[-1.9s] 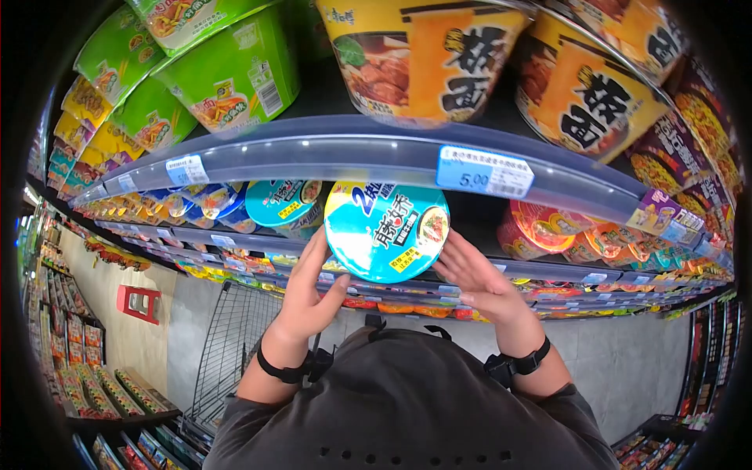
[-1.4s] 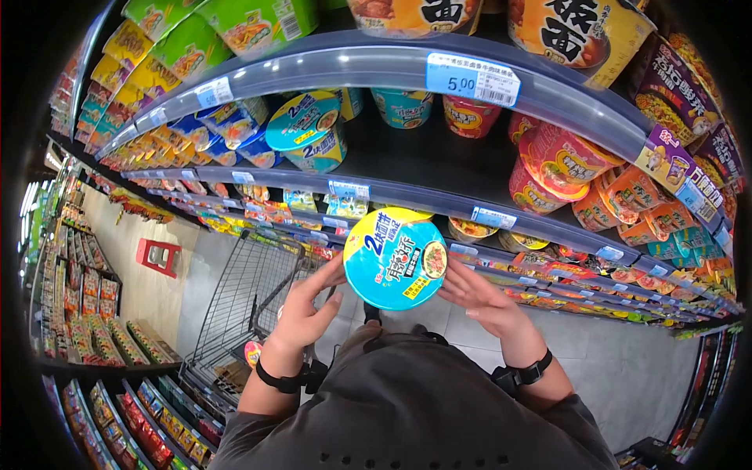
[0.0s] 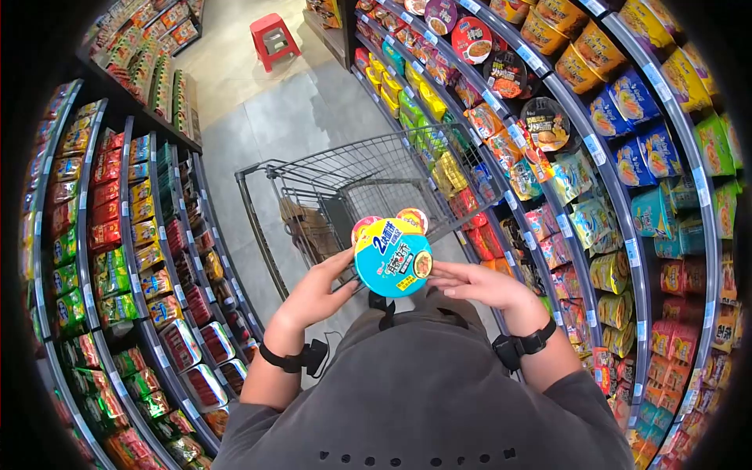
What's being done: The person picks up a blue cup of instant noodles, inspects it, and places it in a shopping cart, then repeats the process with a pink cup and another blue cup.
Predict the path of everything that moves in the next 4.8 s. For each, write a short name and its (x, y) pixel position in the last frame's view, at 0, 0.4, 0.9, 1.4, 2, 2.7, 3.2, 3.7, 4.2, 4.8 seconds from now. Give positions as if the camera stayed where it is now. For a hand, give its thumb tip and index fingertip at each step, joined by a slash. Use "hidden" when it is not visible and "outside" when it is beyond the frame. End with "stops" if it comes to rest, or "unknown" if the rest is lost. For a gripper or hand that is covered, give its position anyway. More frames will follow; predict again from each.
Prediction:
teal-blue instant noodle cup: (392, 257) (414, 203) (419, 208) (413, 217) stops
left hand: (356, 288)/(360, 248) (382, 224)/(378, 189) (402, 203)/(397, 203) (402, 215)/(393, 221) (399, 211)/(390, 217) (330, 208)/(328, 190) (392, 234)/(397, 218) (505, 244)/(511, 233) (581, 273)/(592, 260) (626, 227)/(638, 212)
right hand: (447, 296)/(425, 262) (458, 226)/(444, 210) (442, 206)/(433, 207) (428, 214)/(420, 219) (428, 214)/(422, 218) (492, 218)/(481, 216) (523, 295)/(514, 285) (580, 343)/(574, 328) (615, 362)/(613, 346) (651, 314)/(652, 288)

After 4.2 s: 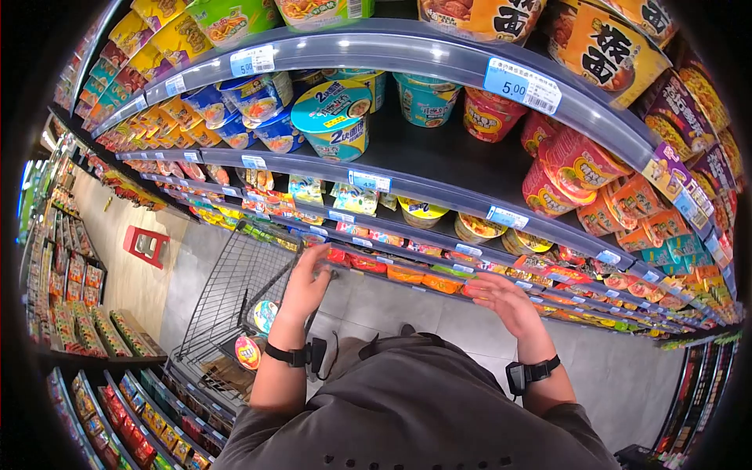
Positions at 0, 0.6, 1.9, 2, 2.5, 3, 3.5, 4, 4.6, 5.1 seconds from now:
teal-blue instant noodle cup: (333, 117) (333, 117) (351, 181) (355, 211) (323, 299) (228, 362) (204, 378) (222, 340) (247, 316) (249, 317)
left hand: (327, 269)/(328, 246) (287, 201)/(284, 170) (305, 234)/(304, 193) (309, 263)/(310, 220) (297, 342)/(289, 306) (224, 396)/(205, 368) (207, 408)/(193, 386) (210, 354)/(209, 343) (237, 327)/(237, 324) (239, 327)/(240, 325)
right hand: (496, 291)/(481, 275) (429, 222)/(409, 189) (420, 238)/(403, 184) (425, 261)/(405, 207) (384, 332)/(364, 286) (256, 376)/(242, 345) (214, 384)/(213, 370) (224, 338)/(229, 325) (248, 310)/(252, 305) (249, 310)/(251, 305)

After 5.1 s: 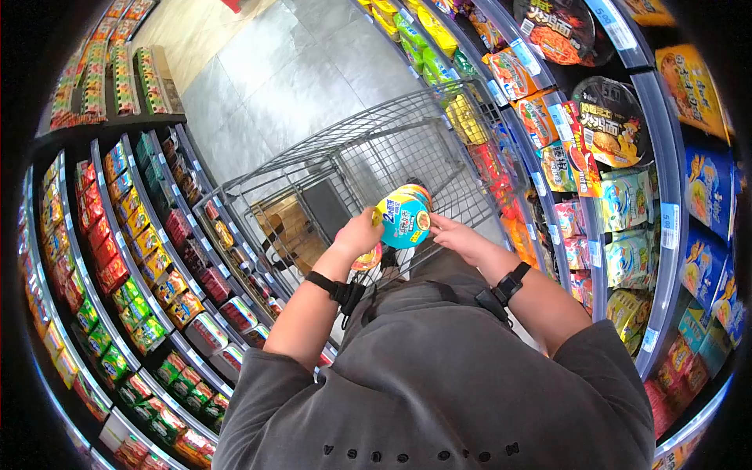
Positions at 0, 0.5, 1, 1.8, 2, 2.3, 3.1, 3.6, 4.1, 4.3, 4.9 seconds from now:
pink instant noodle cup: (368, 255) (361, 245) (360, 246) (311, 338) (333, 371) (379, 387) (564, 418) (581, 423) (636, 421) (654, 406) (655, 385)
left hand: (380, 225)/(372, 210) (338, 237)/(332, 222) (338, 255)/(334, 243) (314, 371)/(269, 304) (333, 394)/(296, 312) (361, 416)/(356, 327) (542, 428)/(574, 411) (562, 432)/(592, 416) (616, 428)/(644, 416) (638, 410)/(665, 397) (652, 386)/(669, 374)
right hand: (432, 240)/(424, 216) (409, 249)/(400, 252) (377, 268)/(372, 249) (364, 354)/(344, 327) (389, 417)/(373, 364) (455, 421)/(449, 390) (545, 441)/(566, 419) (558, 441)/(579, 423) (599, 444)/(626, 428) (618, 433)/(642, 418) (631, 412)/(651, 399)

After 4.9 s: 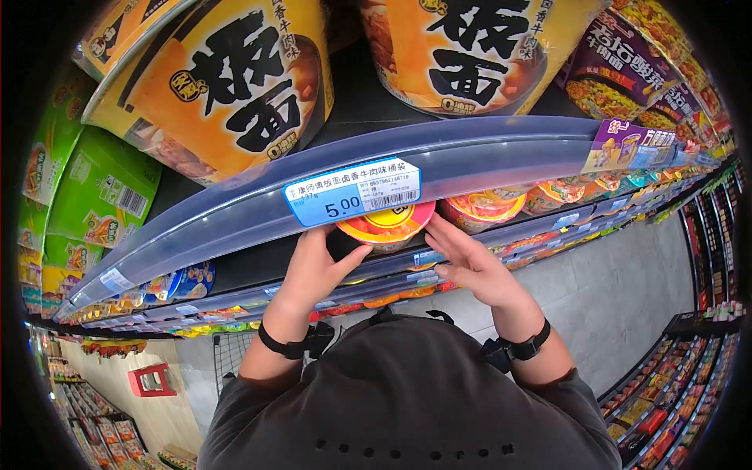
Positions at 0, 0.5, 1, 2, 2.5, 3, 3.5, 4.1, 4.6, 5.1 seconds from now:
teal-blue instant noodle cup: (269, 415) (269, 415) (269, 415) (269, 415) (269, 415) (269, 415) (269, 415) (267, 415) (240, 455) outside
left hand: (368, 248)/(348, 209) (363, 254)/(334, 197) (337, 363)/(327, 338) outside outside outside (280, 442)/(274, 435) (271, 431)/(267, 426) outside/(225, 462) outside
right hand: (439, 270)/(431, 210) (455, 284)/(442, 229) (493, 343)/(471, 323) (349, 449)/(337, 438) outside/(282, 463) (265, 451)/(261, 438) (265, 405)/(266, 394) (266, 410)/(271, 402) (239, 442)/(249, 441) outside

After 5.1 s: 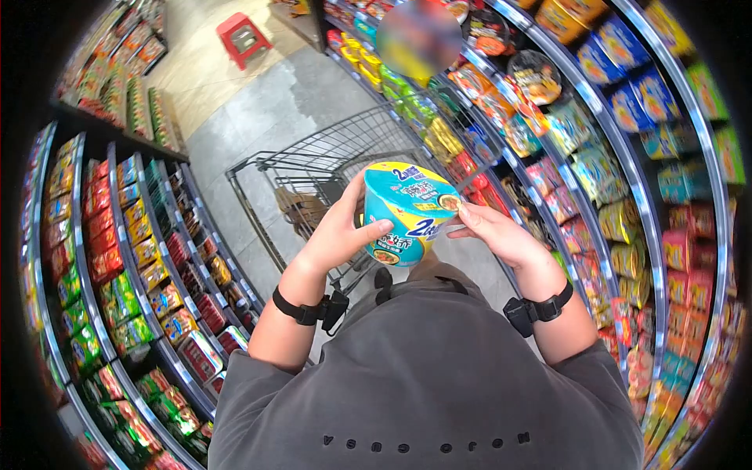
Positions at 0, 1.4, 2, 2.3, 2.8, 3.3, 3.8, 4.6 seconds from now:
teal-blue instant noodle cup: (407, 211) (639, 265) (671, 229) (681, 197) (667, 177) (660, 168) (661, 159) (661, 159)
left hand: (395, 227)/(374, 168) (617, 282)/(641, 235) (653, 243)/(664, 205) (666, 209)/(675, 178) (657, 177)/(662, 155) (649, 167)/(654, 145) (646, 163)/(652, 141) (573, 210)/(578, 188)
right hand: (461, 207)/(437, 212) (633, 304)/(637, 277) (661, 281)/(670, 252) (674, 246)/(680, 221) (672, 216)/(672, 196) unknown

